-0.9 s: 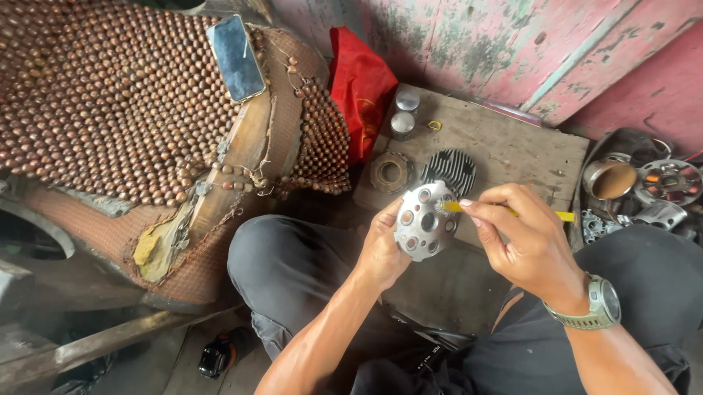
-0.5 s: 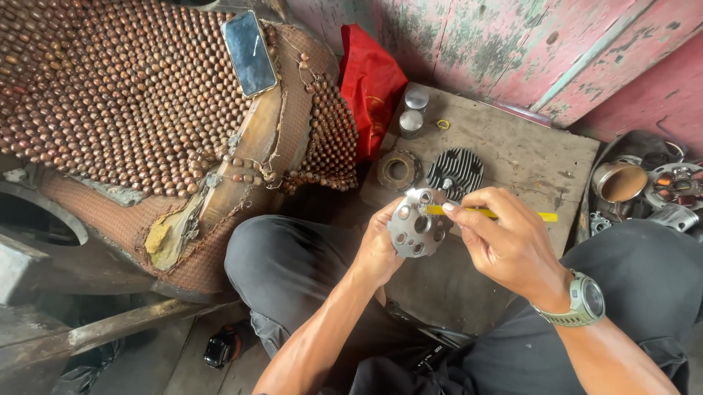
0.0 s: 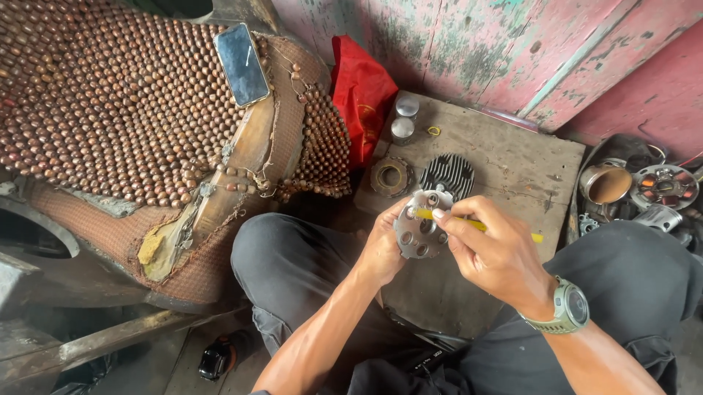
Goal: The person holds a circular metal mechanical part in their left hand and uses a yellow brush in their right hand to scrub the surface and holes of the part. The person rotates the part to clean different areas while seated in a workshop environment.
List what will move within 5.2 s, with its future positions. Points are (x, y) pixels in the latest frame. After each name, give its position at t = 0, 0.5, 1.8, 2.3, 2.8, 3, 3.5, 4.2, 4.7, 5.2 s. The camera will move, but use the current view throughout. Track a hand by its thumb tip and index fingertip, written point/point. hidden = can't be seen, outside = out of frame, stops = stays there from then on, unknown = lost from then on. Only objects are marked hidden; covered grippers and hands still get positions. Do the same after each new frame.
round perforated metal clutch plate: (424, 225) (425, 226) (435, 229) stops
yellow brush: (478, 226) (491, 214) (496, 217) (500, 215) (499, 216) (505, 212) (501, 215) (506, 213) (511, 209) (512, 209)
right hand: (452, 222)/(446, 230) (465, 209)/(459, 216) (471, 213)/(459, 219) (474, 211)/(464, 218) (472, 212)/(462, 220) (478, 209)/(467, 217) (473, 212)/(464, 220) (476, 213)/(467, 219) (482, 209)/(470, 215) (482, 211)/(471, 216)

